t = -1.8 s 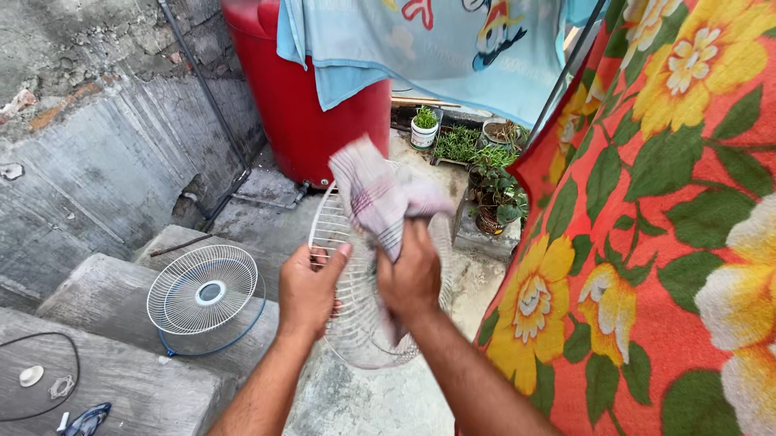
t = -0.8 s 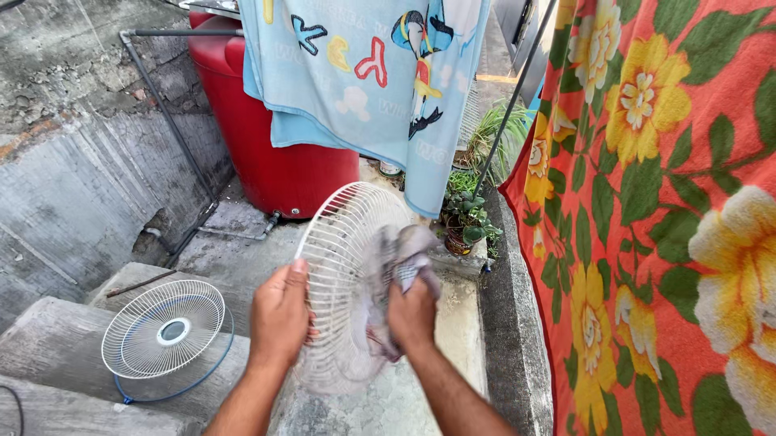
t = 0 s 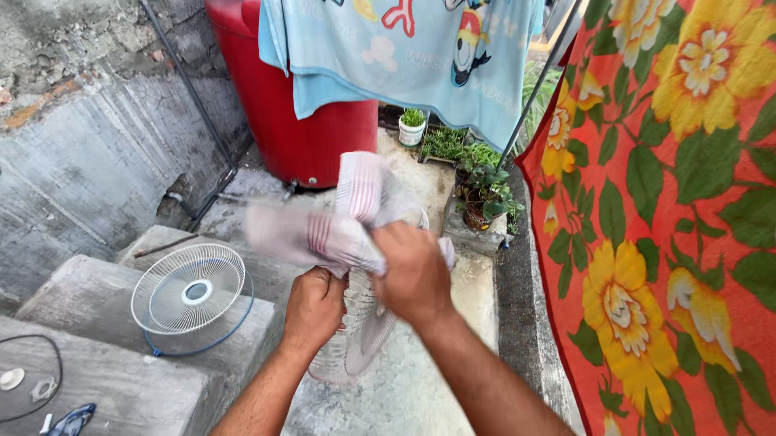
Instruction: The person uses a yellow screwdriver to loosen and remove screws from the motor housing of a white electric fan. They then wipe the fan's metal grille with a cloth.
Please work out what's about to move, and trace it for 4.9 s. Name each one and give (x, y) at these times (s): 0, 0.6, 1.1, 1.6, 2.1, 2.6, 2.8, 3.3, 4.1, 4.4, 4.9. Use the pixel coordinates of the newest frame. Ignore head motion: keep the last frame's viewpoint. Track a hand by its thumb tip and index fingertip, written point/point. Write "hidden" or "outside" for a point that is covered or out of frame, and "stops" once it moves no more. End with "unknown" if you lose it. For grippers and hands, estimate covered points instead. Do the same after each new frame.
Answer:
white wire fan grille: (364, 309) (354, 311) (354, 277) (364, 241) (371, 241) (299, 227) (306, 225) (378, 258) (365, 230) (377, 242) (391, 273)
pink checked cloth: (346, 228) (368, 242) (370, 231) (401, 242) (413, 243) (350, 257) (344, 271) (422, 217) (416, 237) (422, 263) (431, 268)
left hand: (346, 264)/(345, 287) (346, 268)/(350, 275) (347, 273)/(354, 280) (351, 262)/(360, 270) (371, 279)/(373, 287) (301, 227)/(334, 226) (307, 223)/(338, 227) (340, 252)/(377, 233) (325, 260)/(360, 233) (347, 282)/(379, 264) (379, 324)/(398, 313)
right hand: (377, 251)/(382, 232) (373, 261)/(379, 237) (350, 250)/(371, 231) (372, 251)/(386, 227) (376, 239)/(401, 219) (343, 306)/(371, 264) (331, 314)/(359, 274) (414, 210)/(432, 209) (417, 238)/(418, 231) (419, 224)/(419, 216) (440, 200)/(429, 213)

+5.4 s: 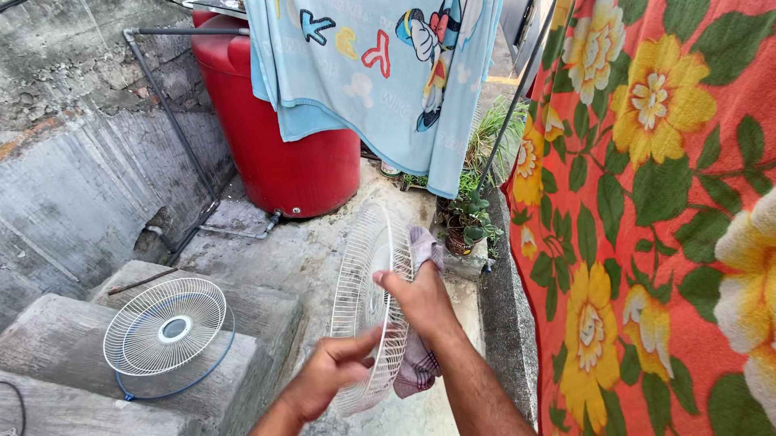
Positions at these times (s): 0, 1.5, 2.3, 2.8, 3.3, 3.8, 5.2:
white wire fan grille: (370, 303) (362, 307) (344, 304) (381, 287) (393, 284) (346, 322) (347, 277)
pink checked cloth: (421, 285) (399, 244) (388, 252) (431, 262) (436, 250) (381, 257) (383, 253)
left hand: (364, 354)/(380, 325) (359, 321)/(370, 292) (353, 297)/(362, 281) (383, 310)/(395, 285) (387, 350)/(395, 305) (355, 312)/(357, 285) (365, 303)/(358, 253)
right hand: (376, 274)/(401, 243) (387, 252)/(401, 235) (372, 282)/(400, 252) (410, 253)/(426, 238) (415, 245)/(416, 241) (374, 275)/(379, 255) (374, 241)/(379, 226)

